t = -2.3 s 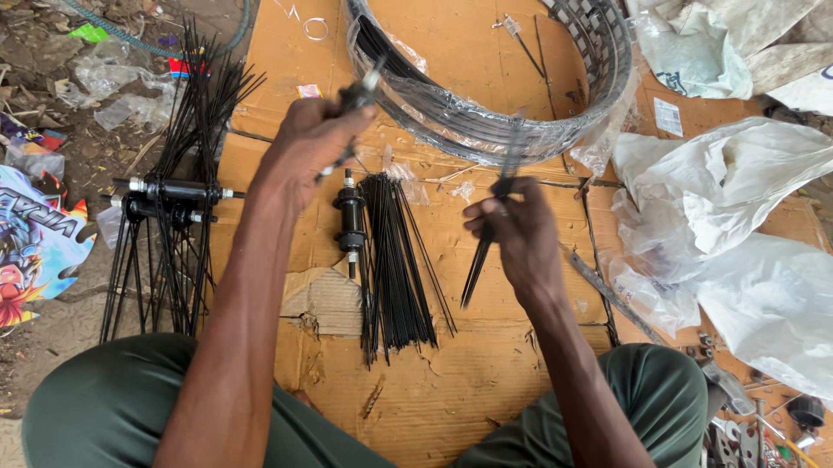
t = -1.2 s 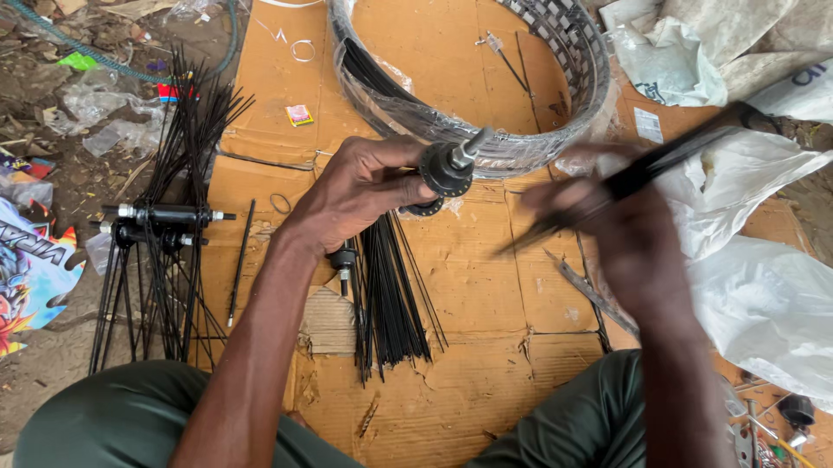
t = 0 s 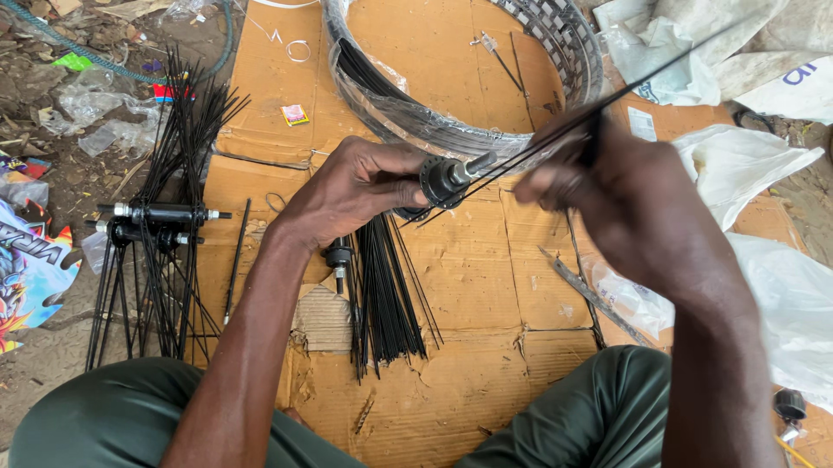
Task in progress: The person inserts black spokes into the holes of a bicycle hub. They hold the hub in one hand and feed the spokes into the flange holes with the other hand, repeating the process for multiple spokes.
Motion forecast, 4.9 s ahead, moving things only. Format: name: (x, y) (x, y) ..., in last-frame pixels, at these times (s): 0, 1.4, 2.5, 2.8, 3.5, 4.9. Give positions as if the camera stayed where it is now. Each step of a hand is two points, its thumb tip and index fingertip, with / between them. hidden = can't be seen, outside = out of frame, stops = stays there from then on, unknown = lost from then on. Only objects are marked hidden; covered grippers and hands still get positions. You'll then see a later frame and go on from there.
black bicycle hub: (432, 186) (430, 165) (439, 163) (438, 157) (440, 136) (443, 143)
bunch of black spokes: (592, 130) (654, 97) (678, 88) (655, 89) (638, 84) (555, 113)
left hand: (428, 202)/(443, 173) (426, 175)/(440, 156) (439, 186)/(440, 147) (438, 182)/(434, 147) (438, 165)/(433, 127) (440, 168)/(437, 130)
right hand: (546, 171)/(551, 150) (633, 74)/(648, 81) (665, 33)/(647, 36) (640, 43)/(671, 32) (584, 103)/(602, 64) (496, 146)/(498, 137)

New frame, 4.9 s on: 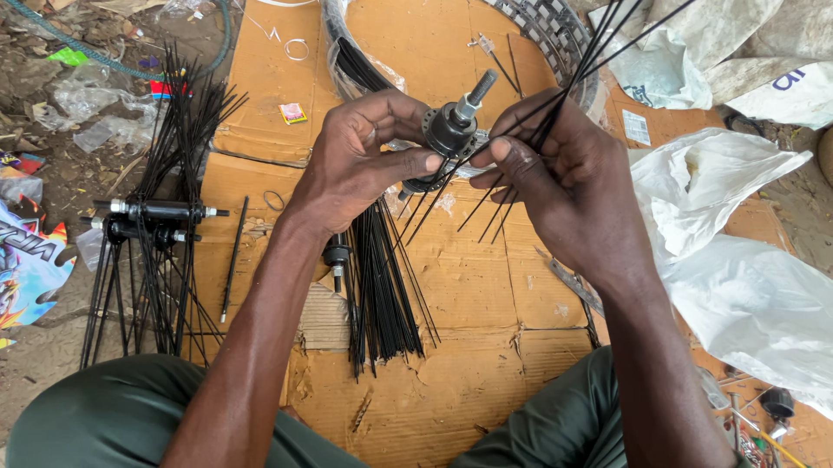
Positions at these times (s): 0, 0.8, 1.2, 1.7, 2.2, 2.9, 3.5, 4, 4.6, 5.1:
black bicycle hub: (442, 143) (442, 135) (444, 137) (436, 130) (437, 131) (444, 142) (446, 144) (447, 146) (443, 137) (423, 115)
bunch of black spokes: (553, 114) (631, 107) (533, 140) (632, 94) (623, 99) (622, 97) (610, 111) (580, 172) hidden hidden
left hand: (439, 167)/(437, 130) (437, 159)/(437, 121) (439, 161)/(436, 121) (430, 145)/(440, 107) (430, 144)/(443, 108) (434, 151)/(454, 124) (433, 155)/(454, 129) (436, 158)/(454, 131) (420, 154)/(451, 115) (400, 121)/(433, 97)
right hand: (496, 146)/(498, 137) (572, 106)/(591, 96) (500, 164)/(510, 147) (588, 99)/(625, 61) (565, 105)/(599, 80) (569, 103)/(591, 83) (557, 122)/(565, 111) (526, 162)/(530, 149) (406, 263)/(418, 247) (457, 258)/(452, 248)

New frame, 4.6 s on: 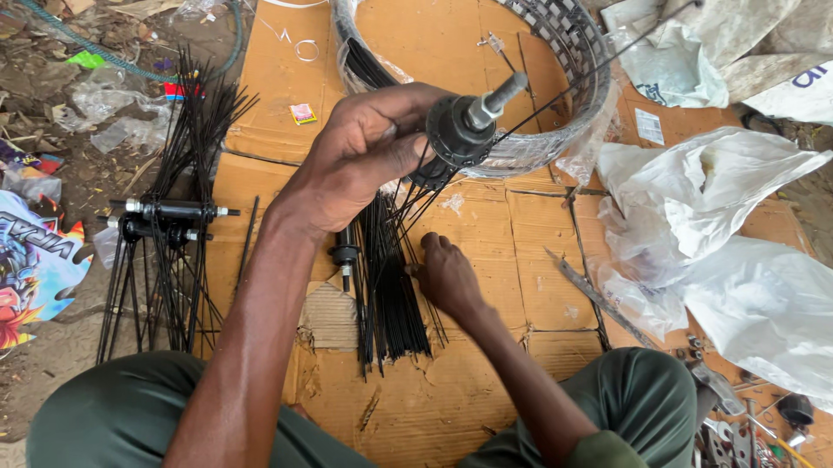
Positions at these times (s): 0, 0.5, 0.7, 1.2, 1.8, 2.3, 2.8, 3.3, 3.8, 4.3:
black bicycle hub: (452, 137) (432, 115) (437, 125) (450, 138) (452, 142) (467, 132) (415, 113) (391, 134) (376, 167) (393, 137)
single black spoke: hidden (475, 276) (482, 255) (693, 110) (634, 96) hidden hidden hidden hidden hidden
bunch of black spokes: hidden hidden hidden hidden hidden hidden hidden hidden (411, 273) (442, 264)
left hand: (428, 154)/(460, 114) (409, 121)/(441, 97) (413, 130)/(448, 103) (430, 148)/(460, 117) (432, 147)/(463, 130) (451, 145)/(480, 118) (418, 127)/(448, 102) (415, 170)/(408, 150) (367, 194)/(406, 151) (388, 172)/(411, 121)
right hand: (415, 263)/(427, 247) (465, 259)/(460, 248) (482, 246)/(478, 237) (683, 123)/(719, 105) (611, 112)/(646, 100) (438, 252)/(499, 112) (441, 269)/(420, 246) (451, 261)/(459, 232) (368, 238)/(394, 220) (437, 222)/(432, 222)

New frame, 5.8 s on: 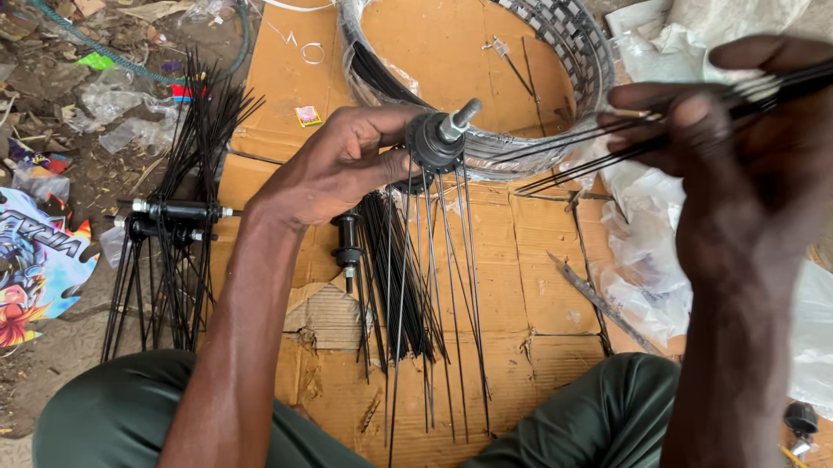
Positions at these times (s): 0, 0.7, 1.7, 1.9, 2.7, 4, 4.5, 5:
black bicycle hub: (427, 148) (439, 164) (442, 160) (444, 164) (439, 147) (450, 157) (444, 142) (443, 136)
bunch of black spokes: (677, 127) (650, 99) (661, 103) (637, 94) (684, 92) (650, 97) (627, 119) (642, 126)
left hand: (421, 172)/(446, 126) (433, 189)/(450, 138) (439, 192)/(458, 147) (443, 195)/(462, 151) (434, 173)/(441, 138) (441, 186)/(447, 151) (435, 168)/(442, 136) (434, 161)/(437, 130)
right hand: (679, 118)/(704, 85) (636, 86)/(662, 68) (650, 95)/(664, 85) (594, 112)/(599, 99) (676, 82)/(687, 75) (610, 102)/(624, 102) (612, 112)/(625, 94) (569, 127)/(600, 122)

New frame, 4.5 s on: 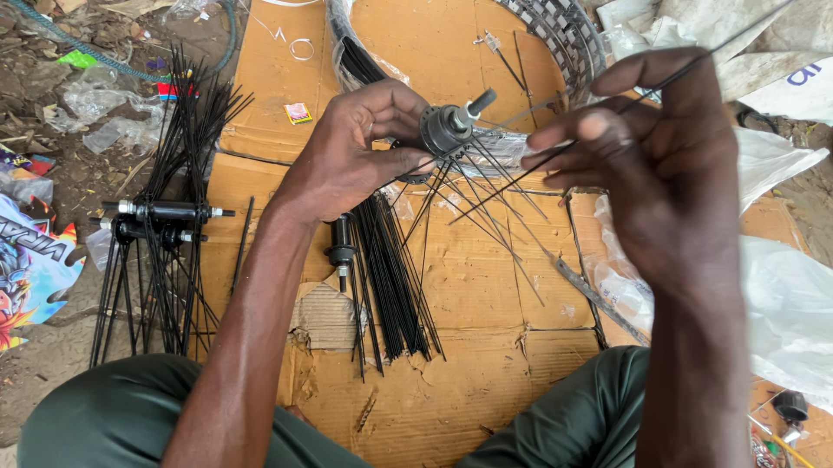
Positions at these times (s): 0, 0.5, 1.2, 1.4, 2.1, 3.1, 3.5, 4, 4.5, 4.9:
black bicycle hub: (436, 138) (435, 132) (434, 111) (441, 112) (425, 101) (440, 131) stops
small bunch of black spokes: hidden hidden hidden hidden (519, 258) (661, 101) (653, 98) (633, 119) (647, 127) (649, 113)
left hand: (428, 164)/(433, 131) (426, 157)/(428, 126) (414, 140)/(433, 99) (425, 141)/(436, 95) (414, 126)/(429, 78) (420, 149)/(447, 112) (423, 150)/(449, 118) (423, 148)/(448, 115) (433, 146)/(454, 116) (434, 147)/(453, 120)
right hand: (603, 105)/(616, 87) (560, 121)/(592, 116) (435, 275)/(437, 262) (411, 260)/(432, 245) (523, 239)/(524, 234) (643, 82)/(676, 67) (610, 95)/(646, 78) (621, 120)/(626, 111) (612, 116)/(638, 113) (607, 111)/(633, 107)

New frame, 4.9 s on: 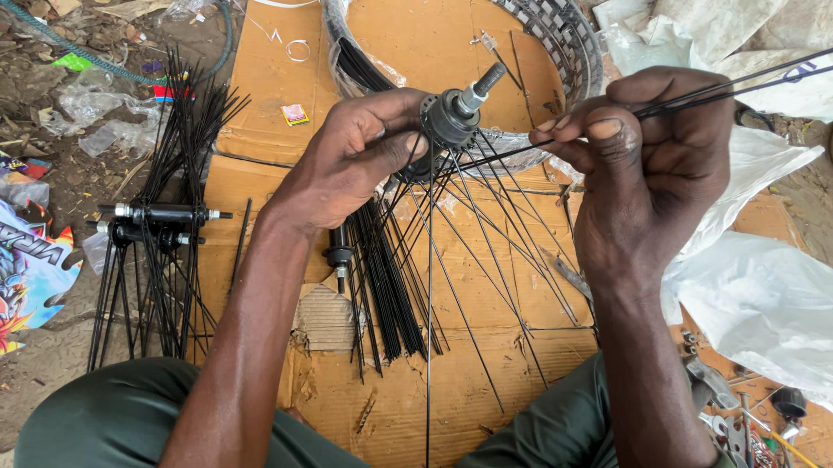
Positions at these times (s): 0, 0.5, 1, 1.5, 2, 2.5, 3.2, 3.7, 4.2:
black bicycle hub: (440, 130) (439, 132) (442, 134) (443, 137) (436, 113) (416, 88) (408, 82) (415, 96) (440, 121)
small bunch of black spokes: (644, 112) (643, 115) (632, 115) (626, 114) (542, 190) hidden hidden hidden hidden
single black spoke: hidden hidden hidden hidden hidden hidden (419, 285) (550, 250) (645, 140)
left hand: (430, 148)/(450, 121) (431, 149)/(448, 125) (432, 152)/(450, 128) (433, 151)/(448, 134) (428, 137)/(436, 94) (420, 120)/(421, 68) (388, 95)/(404, 55) (419, 129)/(416, 75) (438, 145)/(438, 101)
right hand: (603, 111)/(629, 106) (603, 110)/(622, 108) (575, 115)/(601, 110) (567, 117)/(586, 108) (510, 207)/(514, 200) (422, 278)/(423, 266) (415, 288)/(416, 272) (558, 245)/(559, 230) (570, 139)/(622, 130)

